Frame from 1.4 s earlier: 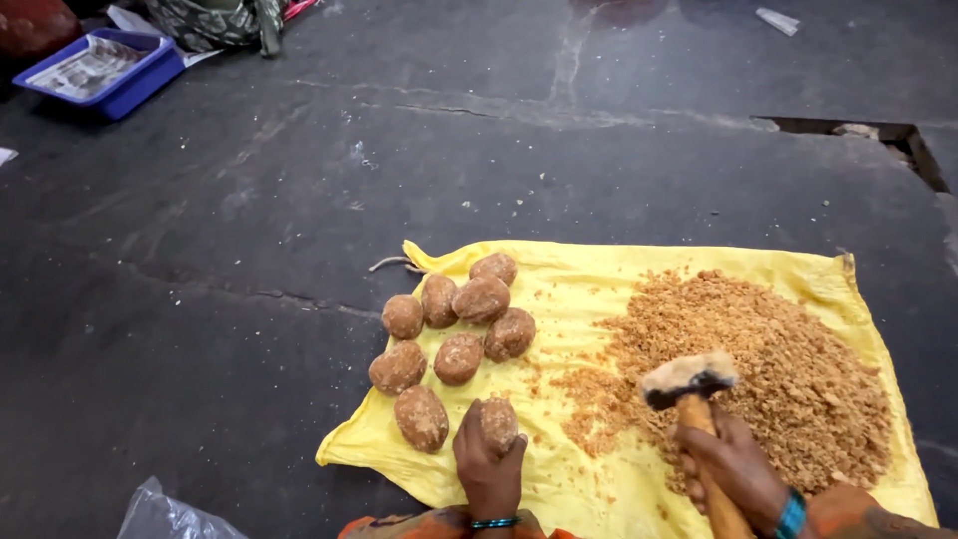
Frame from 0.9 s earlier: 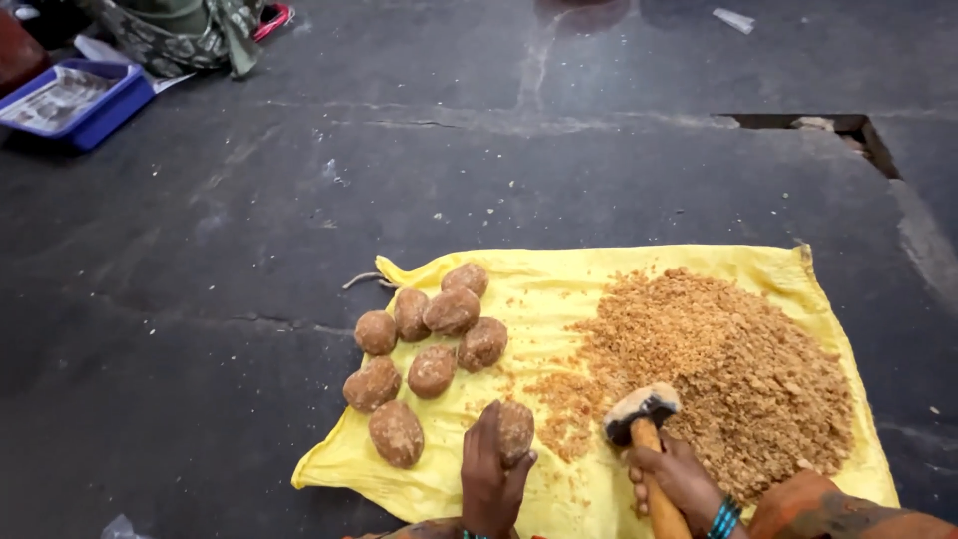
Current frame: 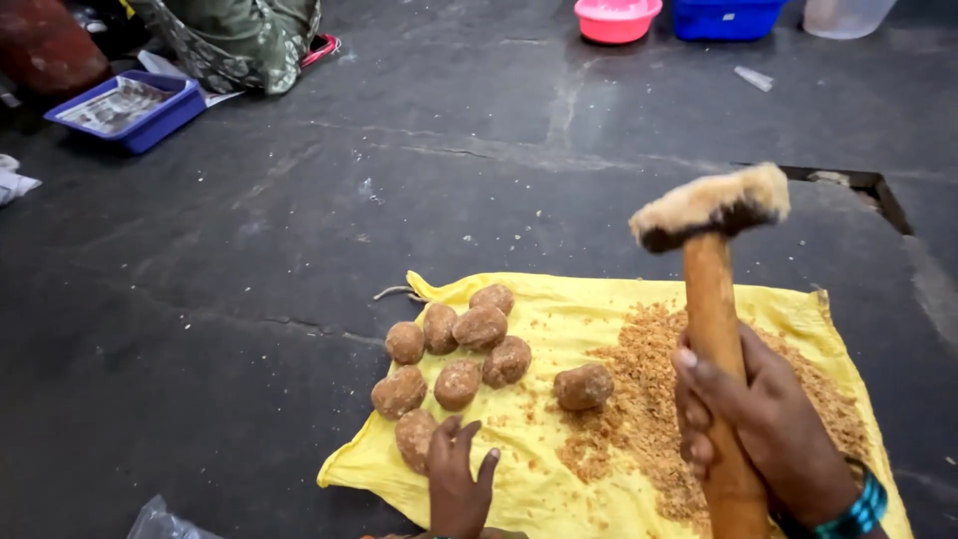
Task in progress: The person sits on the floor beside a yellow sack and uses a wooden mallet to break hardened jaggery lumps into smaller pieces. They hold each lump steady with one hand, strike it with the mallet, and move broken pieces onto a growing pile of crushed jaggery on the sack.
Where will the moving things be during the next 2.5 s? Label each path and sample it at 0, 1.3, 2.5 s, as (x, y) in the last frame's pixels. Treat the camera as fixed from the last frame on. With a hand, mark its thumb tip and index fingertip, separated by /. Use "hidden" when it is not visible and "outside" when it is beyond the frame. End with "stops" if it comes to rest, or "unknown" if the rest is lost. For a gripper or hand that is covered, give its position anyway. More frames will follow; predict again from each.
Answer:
wooden-handled mallet: (714, 317) (632, 396) (701, 344)
left hand: (495, 454)/(475, 425) (601, 394)/(572, 384) (602, 402)/(575, 379)
right hand: (678, 370)/(682, 350) (635, 446)/(651, 399) (669, 385)/(683, 363)

